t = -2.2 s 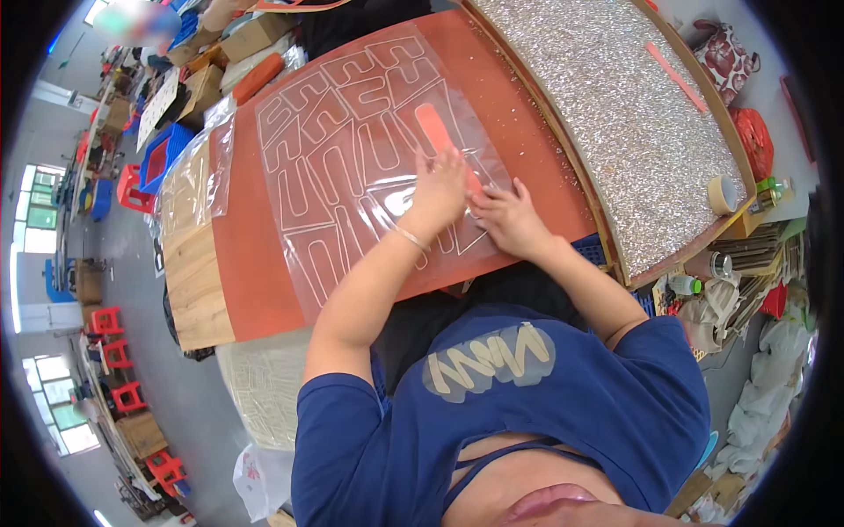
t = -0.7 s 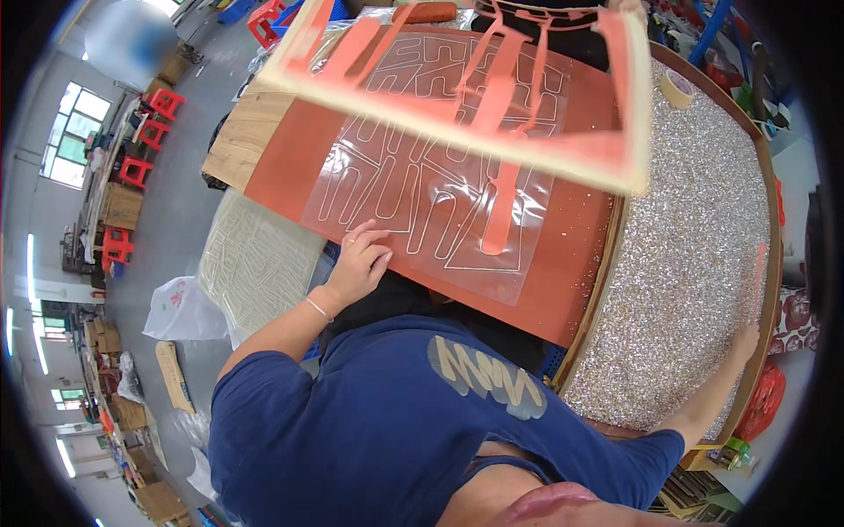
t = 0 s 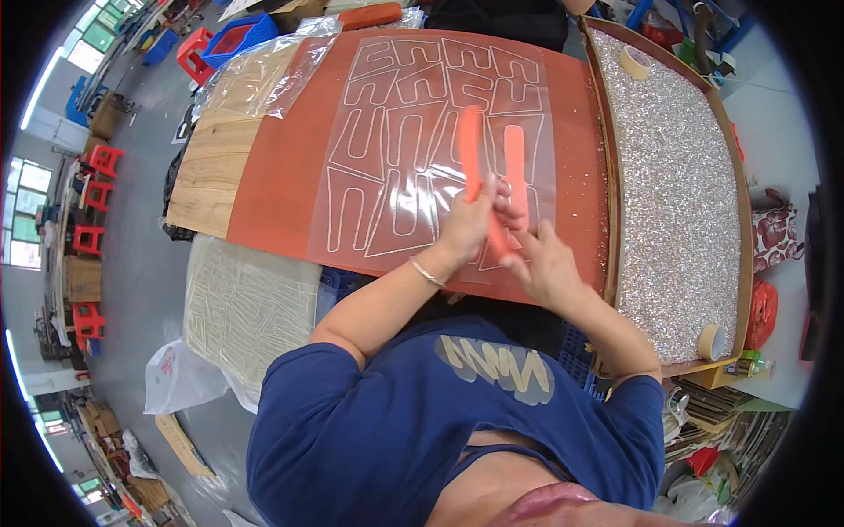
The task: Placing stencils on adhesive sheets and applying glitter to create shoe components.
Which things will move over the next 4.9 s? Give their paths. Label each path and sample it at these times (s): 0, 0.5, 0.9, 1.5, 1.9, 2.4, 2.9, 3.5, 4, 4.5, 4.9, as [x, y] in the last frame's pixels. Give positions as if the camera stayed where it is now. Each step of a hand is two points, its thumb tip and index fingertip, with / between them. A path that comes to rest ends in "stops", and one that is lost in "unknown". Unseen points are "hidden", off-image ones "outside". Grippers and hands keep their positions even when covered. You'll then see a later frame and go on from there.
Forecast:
pink stencil sheet with taped border: [277, 16] [277, 16] [277, 16] [277, 16] [277, 16] [277, 16] [277, 16] [277, 16] [277, 16] [277, 16] [429, 140]
long pink stencil strip: [480, 184] [407, 200] [407, 172] stops
left hand: [493, 180]/[508, 190] [412, 193]/[414, 212] [401, 128]/[403, 124] [403, 129]/[408, 123] [418, 134]/[416, 124] [423, 150]/[416, 120] [419, 172]/[416, 117] [409, 113]/[401, 103] [260, 87]/[262, 91] [215, 73]/[287, 80] [315, 100]/[305, 102]
right hand: [517, 247]/[524, 229] [419, 174]/[422, 168] [420, 145]/[424, 135] [421, 146]/[424, 136] [417, 153]/[425, 139] [419, 213]/[420, 214] [415, 215]/[417, 210] [379, 209]/[375, 214] [367, 191]/[367, 186] [443, 169]/[448, 157] [468, 163]/[481, 147]

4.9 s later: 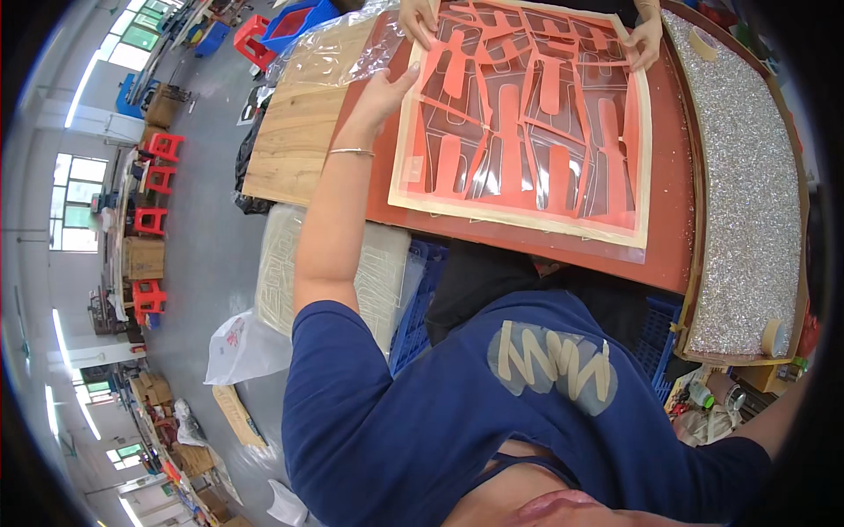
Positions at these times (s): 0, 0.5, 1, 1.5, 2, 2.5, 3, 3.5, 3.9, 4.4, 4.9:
pink stencil sheet with taped border: [525, 112] [540, 102] [541, 121] [535, 138] stops
left hand: [415, 65]/[400, 69] [424, 105]/[413, 113] [425, 141]/[438, 133] [414, 178]/[420, 176] [412, 199]/[415, 191] [408, 204]/[412, 199] [410, 209]/[414, 208] stops
right hand: [572, 134]/[580, 120] [669, 139]/[686, 128] [644, 164]/[652, 152] [643, 224]/[663, 193] [652, 245]/[651, 229] [654, 249]/[650, 238] [651, 250]/[646, 238] [653, 253]/[648, 238] [665, 248]/[663, 235] [655, 249]/[651, 237] [654, 248]/[648, 238]

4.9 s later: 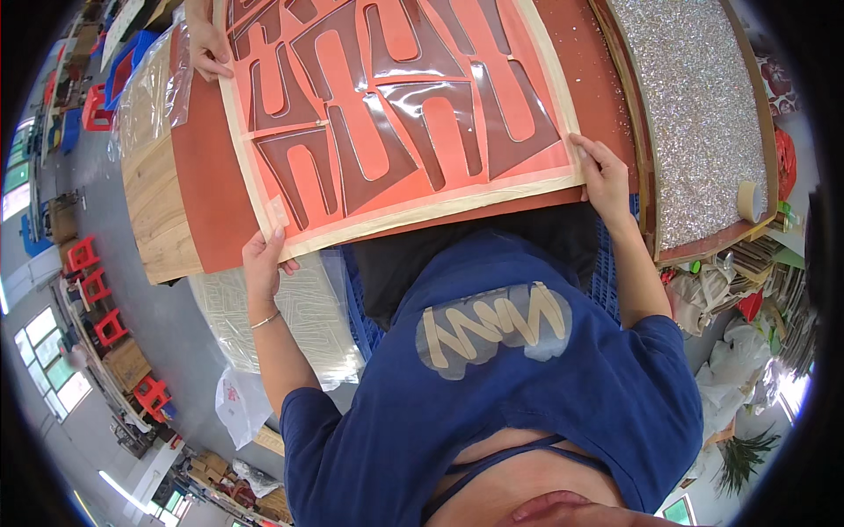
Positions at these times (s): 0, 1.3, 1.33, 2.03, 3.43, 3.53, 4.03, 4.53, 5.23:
left hand: [279, 227]/[288, 231] [286, 230]/[293, 240] [285, 230]/[293, 240] [289, 238]/[298, 247] [331, 236]/[339, 198] [336, 244]/[343, 206] [339, 260]/[346, 207] [296, 210]/[297, 197] [290, 98]/[271, 79]
right hand: [583, 150]/[571, 139] [586, 148]/[575, 133] [586, 148]/[575, 133] [599, 157]/[591, 142] [581, 154]/[575, 138] [577, 155]/[576, 142] [505, 82]/[511, 31] [323, 179]/[302, 118] [333, 43]/[350, 7]

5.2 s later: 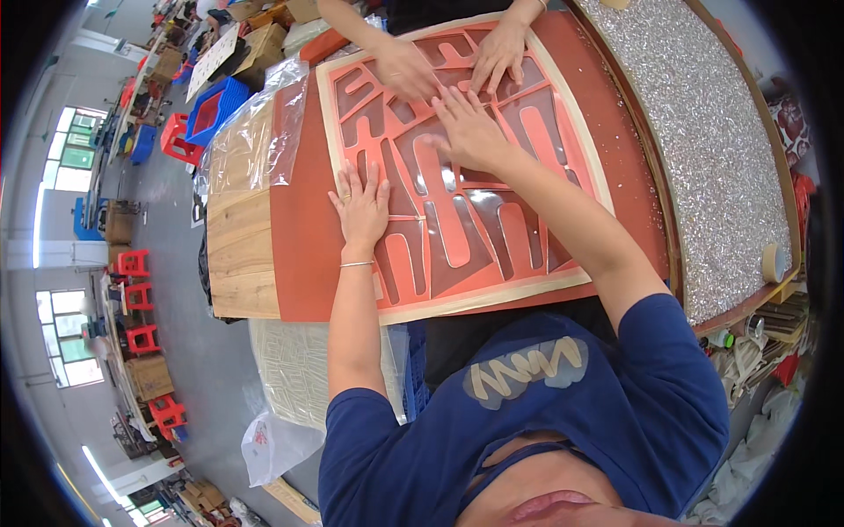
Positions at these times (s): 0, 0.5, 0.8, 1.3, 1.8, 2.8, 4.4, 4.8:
left hand: [386, 186]/[370, 164] [374, 190]/[370, 172] [371, 188]/[363, 172] [415, 283]/[368, 259] [405, 276]/[366, 257] [392, 275]/[355, 268] [367, 290]/[367, 288] [366, 288]/[366, 284]
right hand: [428, 145]/[441, 112] [433, 141]/[440, 100] [520, 100]/[545, 70] [464, 183]/[472, 128] [423, 267]/[426, 207] [554, 315]/[537, 269] [540, 319]/[505, 283] [512, 323]/[496, 286]

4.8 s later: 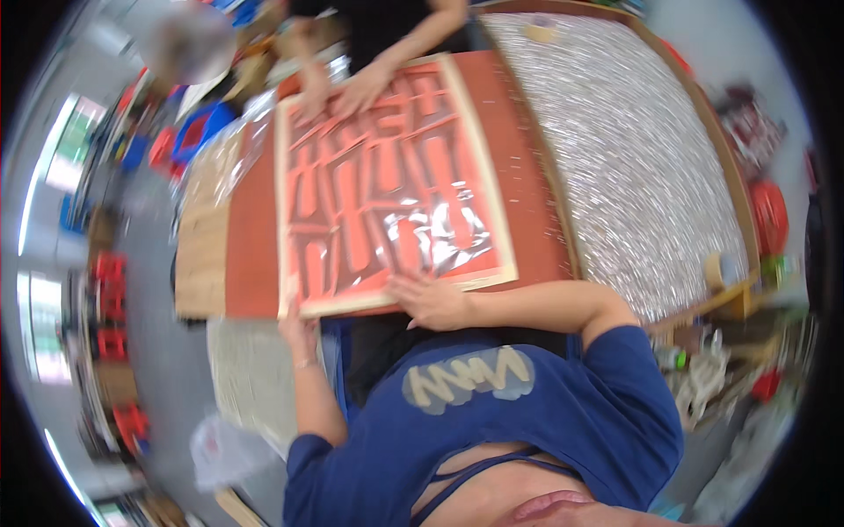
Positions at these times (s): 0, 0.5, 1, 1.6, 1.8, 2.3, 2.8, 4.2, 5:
left hand: [294, 296]/[297, 294] [283, 294]/[291, 299] [281, 299]/[292, 304] [274, 306]/[289, 309] [274, 305]/[289, 309] [269, 312]/[284, 319] [271, 314]/[287, 323] [278, 311]/[289, 316] [284, 307]/[293, 313]
right hand: [414, 331]/[397, 296] [418, 320]/[391, 284] [691, 186]/[706, 194] [579, 151]/[575, 136] [705, 171]/[711, 179] [679, 110]/[682, 115] [541, 64]/[540, 57] [591, 305]/[582, 274] [708, 259]/[718, 252]

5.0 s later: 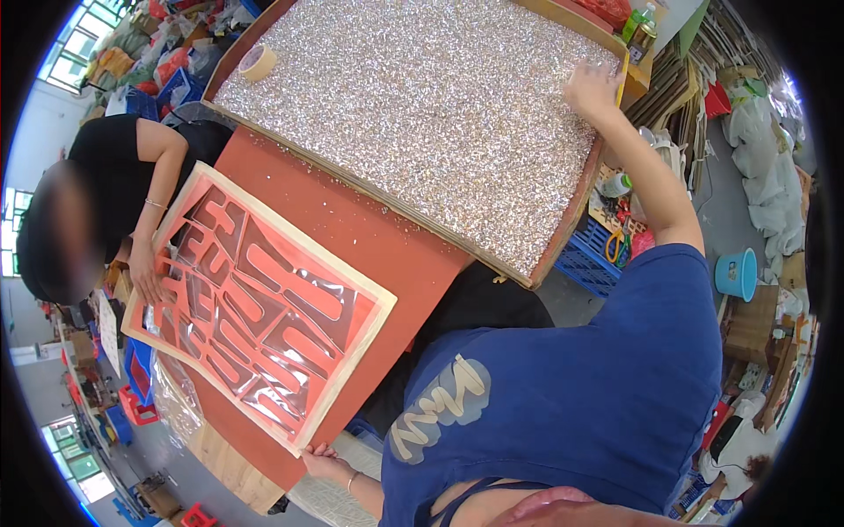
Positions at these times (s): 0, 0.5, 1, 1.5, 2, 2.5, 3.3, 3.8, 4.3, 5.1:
long pink stencil strip: [293, 282] [293, 282] [293, 282] [293, 282] [293, 282] [293, 282] [293, 282] [277, 285] [279, 281] [301, 265]
roll of masking tape: [589, 84] [475, 71] [462, 82] [465, 91] [503, 51] [587, 59] stops
left hand: [300, 450]/[310, 447] [296, 453]/[309, 447] [298, 454]/[310, 449] [299, 458]/[311, 453] [298, 456]/[310, 448] [298, 454]/[310, 446] [292, 448]/[306, 441] [285, 438]/[295, 432] [257, 421]/[249, 409] [183, 409]/[218, 408]
right hand: [568, 86]/[572, 71] [496, 68]/[496, 66] [507, 25]/[523, 19] [435, 71]/[439, 50] [496, 55]/[505, 32] [505, 105]/[527, 82] [346, 127]/[344, 107] [373, 135]/[362, 121] [459, 194]/[438, 168] [378, 186]/[369, 165]

